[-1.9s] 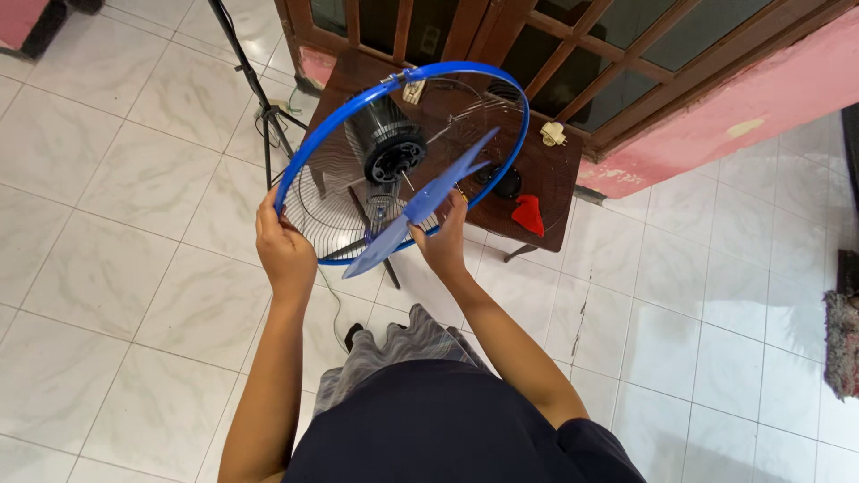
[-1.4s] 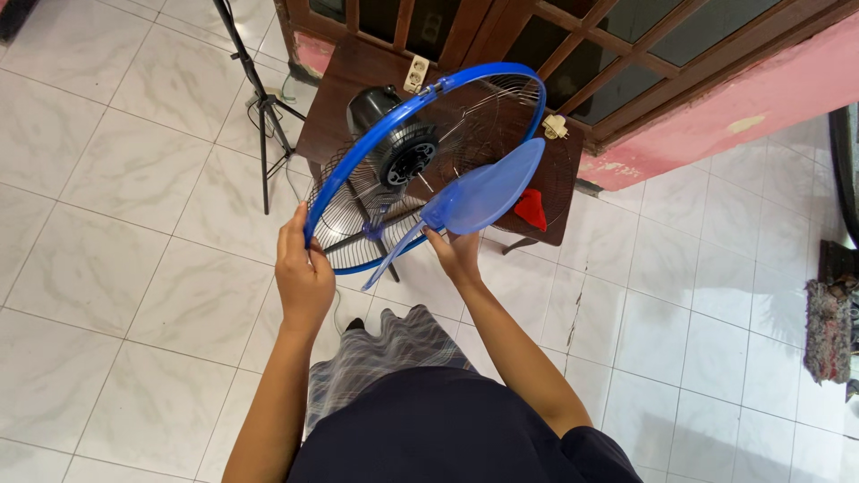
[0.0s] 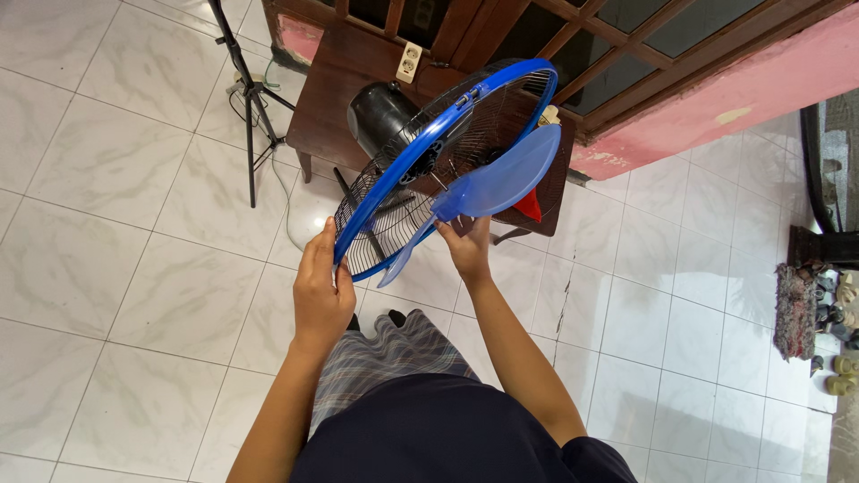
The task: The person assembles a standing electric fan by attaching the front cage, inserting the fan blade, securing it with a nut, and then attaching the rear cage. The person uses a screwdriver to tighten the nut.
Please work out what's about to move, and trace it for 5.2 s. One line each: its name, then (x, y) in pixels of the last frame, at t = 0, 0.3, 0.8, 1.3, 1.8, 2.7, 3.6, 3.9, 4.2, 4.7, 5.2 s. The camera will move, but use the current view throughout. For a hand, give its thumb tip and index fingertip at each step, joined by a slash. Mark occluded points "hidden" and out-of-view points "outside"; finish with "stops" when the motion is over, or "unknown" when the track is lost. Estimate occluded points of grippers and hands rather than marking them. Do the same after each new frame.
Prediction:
translucent blue fan blade: (450, 205) (451, 203) (458, 197) (465, 206) (483, 225) (475, 213) (478, 214) (466, 209) (477, 222) (462, 212) (462, 215)
standing fan with blue-rimmed rear cage: (429, 161) (432, 161) (435, 162) (433, 169) (446, 183) (446, 180) (442, 181) (443, 180) (444, 186) stops
left hand: (339, 262)/(330, 217) (345, 262)/(334, 216) (345, 260)/(333, 213) (353, 252)/(324, 210) (358, 231)/(370, 185) (355, 235)/(366, 198) (346, 229)/(355, 194) (345, 237)/(357, 196) (344, 230)/(354, 192) (342, 229)/(351, 192) (347, 221)/(338, 193)
right hand: (437, 223)/(464, 194) (440, 220)/(469, 189) (435, 215)/(478, 178) (431, 224)/(471, 184) (428, 231)/(472, 189) (420, 207)/(459, 190) (427, 207)/(461, 184) (442, 190)/(452, 191) (431, 219)/(469, 190) (452, 187)/(438, 201) (446, 196)/(446, 200)

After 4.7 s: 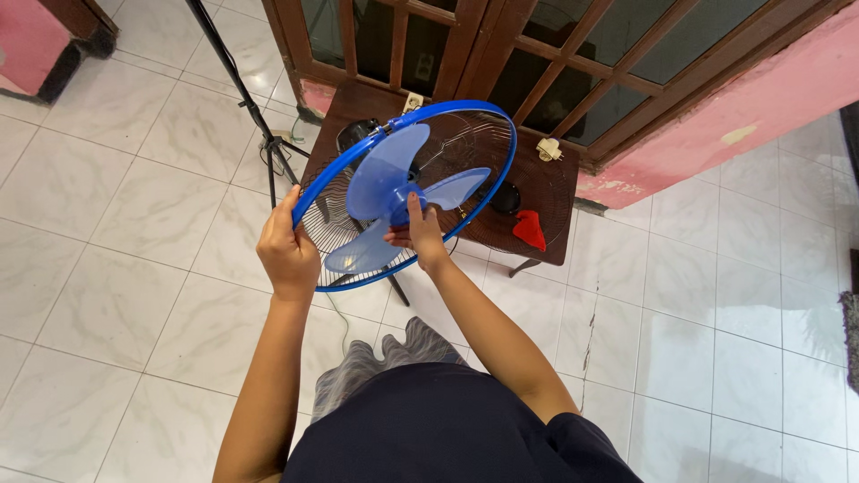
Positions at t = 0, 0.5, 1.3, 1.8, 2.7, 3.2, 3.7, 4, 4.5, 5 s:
translucent blue fan blade: (405, 204) (404, 207) (375, 202) stops
standing fan with blue-rimmed rear cage: (400, 188) (397, 190) (355, 209) stops
black blade nut: hidden hidden hidden (508, 182) (468, 221) (462, 226) (495, 242) (520, 246) (505, 272) (432, 284)
left hand: (294, 220)/(296, 186) (295, 212)/(283, 186) (418, 267)/(429, 258) (507, 253)/(512, 246) (470, 233)/(467, 219) (464, 243)/(465, 230) (495, 242)/(498, 238) (510, 243)/(509, 238) (490, 267)/(483, 259) (399, 297)/(398, 286)
right hand: (412, 192)/(410, 210) (406, 200)/(417, 209) (483, 271)/(481, 270) (557, 269)/(554, 265) (565, 257)/(563, 254) (555, 249)/(553, 248) (547, 228)/(543, 225) (540, 234)/(531, 226) (527, 275)/(513, 259) (443, 292)/(430, 274)

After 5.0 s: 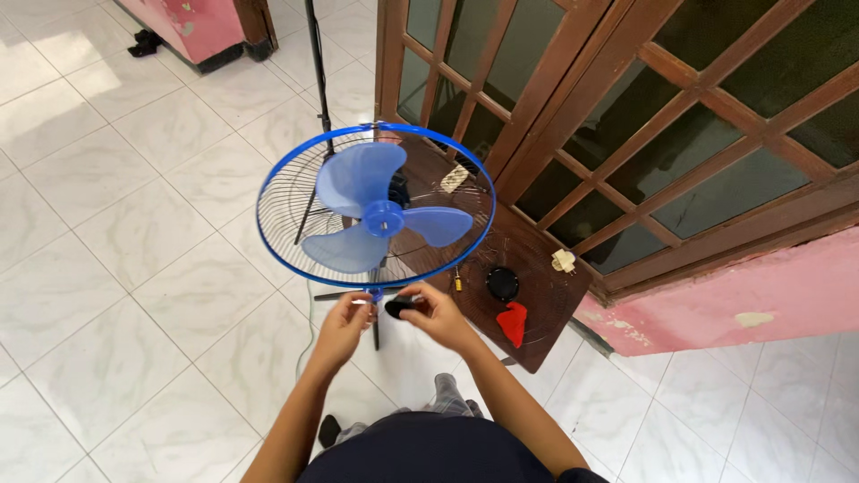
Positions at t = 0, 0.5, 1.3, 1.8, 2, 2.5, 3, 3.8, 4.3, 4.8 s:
black blade nut: (399, 307) (401, 259) (396, 247) (400, 254) (401, 255) (402, 249) (401, 242) (392, 243) (394, 241) (400, 240)
left hand: (368, 305)/(372, 298) (278, 226)/(267, 203) (271, 187)/(254, 164) (314, 201)/(309, 179) (325, 201)/(321, 177) (333, 202)/(327, 184) (332, 205)/(326, 189) (323, 199)/(315, 180) stops
right hand: (402, 315)/(400, 296) (390, 265)/(398, 247) (384, 252)/(400, 239) (388, 256)/(406, 250) (389, 255)/(407, 248) (390, 250)/(407, 243) (389, 242)/(405, 239) (377, 243)/(399, 237) (383, 245)/(401, 242) (390, 241)/(405, 240)

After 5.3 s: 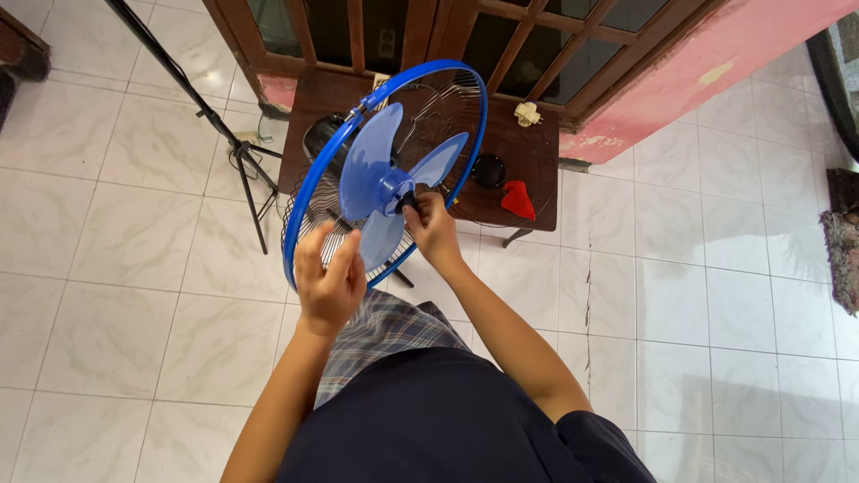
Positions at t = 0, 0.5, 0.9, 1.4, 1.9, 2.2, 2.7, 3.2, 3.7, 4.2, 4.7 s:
left hand: (355, 247)/(354, 229) (361, 246)/(342, 210) stops

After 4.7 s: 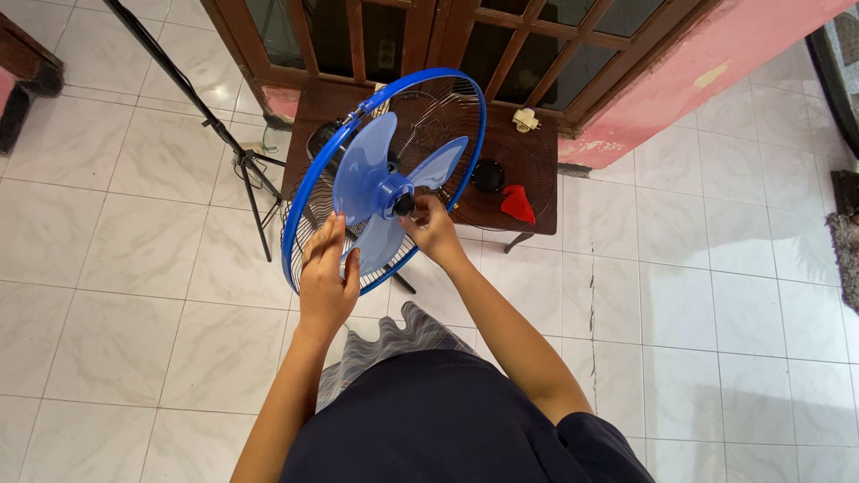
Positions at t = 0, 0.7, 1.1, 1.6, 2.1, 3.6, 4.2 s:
translucent blue fan blade: (392, 195) (389, 192) (388, 190) (388, 195) (388, 206) (389, 216) (388, 217)
black blade nut: (403, 205) (405, 206) (407, 205) (401, 206) (395, 217) (390, 222) (390, 223)
left hand: (355, 250)/(339, 217) (353, 249)/(340, 215) (351, 245)/(339, 210) (345, 247)/(334, 215) (344, 259)/(326, 229) (343, 267)/(321, 241) (343, 269)/(320, 241)
right hand: (400, 216)/(415, 203) (412, 200)/(403, 218) (410, 206)/(416, 207) (397, 217)/(411, 209) (390, 232)/(414, 215) (399, 214)/(388, 238) (397, 212)/(390, 241)

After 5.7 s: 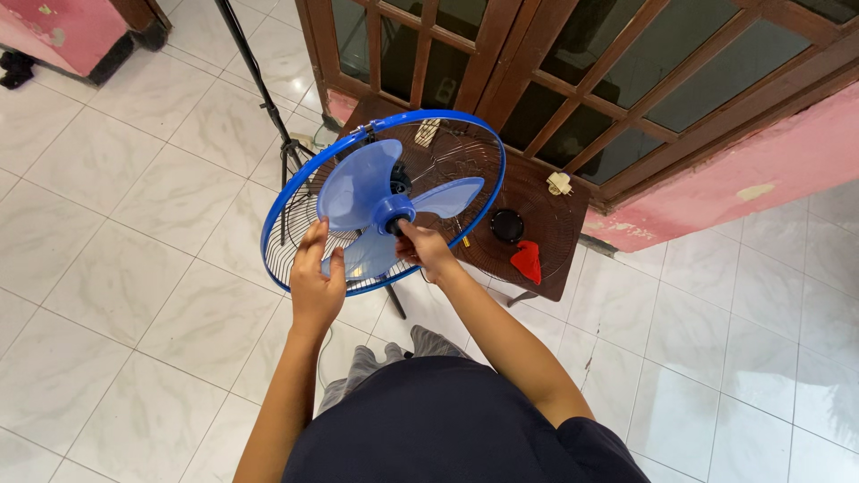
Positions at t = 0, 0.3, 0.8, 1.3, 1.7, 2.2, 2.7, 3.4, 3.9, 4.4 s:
right hand: (401, 219)/(397, 239) (393, 232)/(412, 240) (389, 236)/(409, 240) (401, 221)/(396, 237) (414, 218)/(396, 241) (390, 232)/(405, 242) (387, 238)/(412, 233) (406, 214)/(399, 236) (395, 220)/(399, 236) (391, 217)/(395, 242)

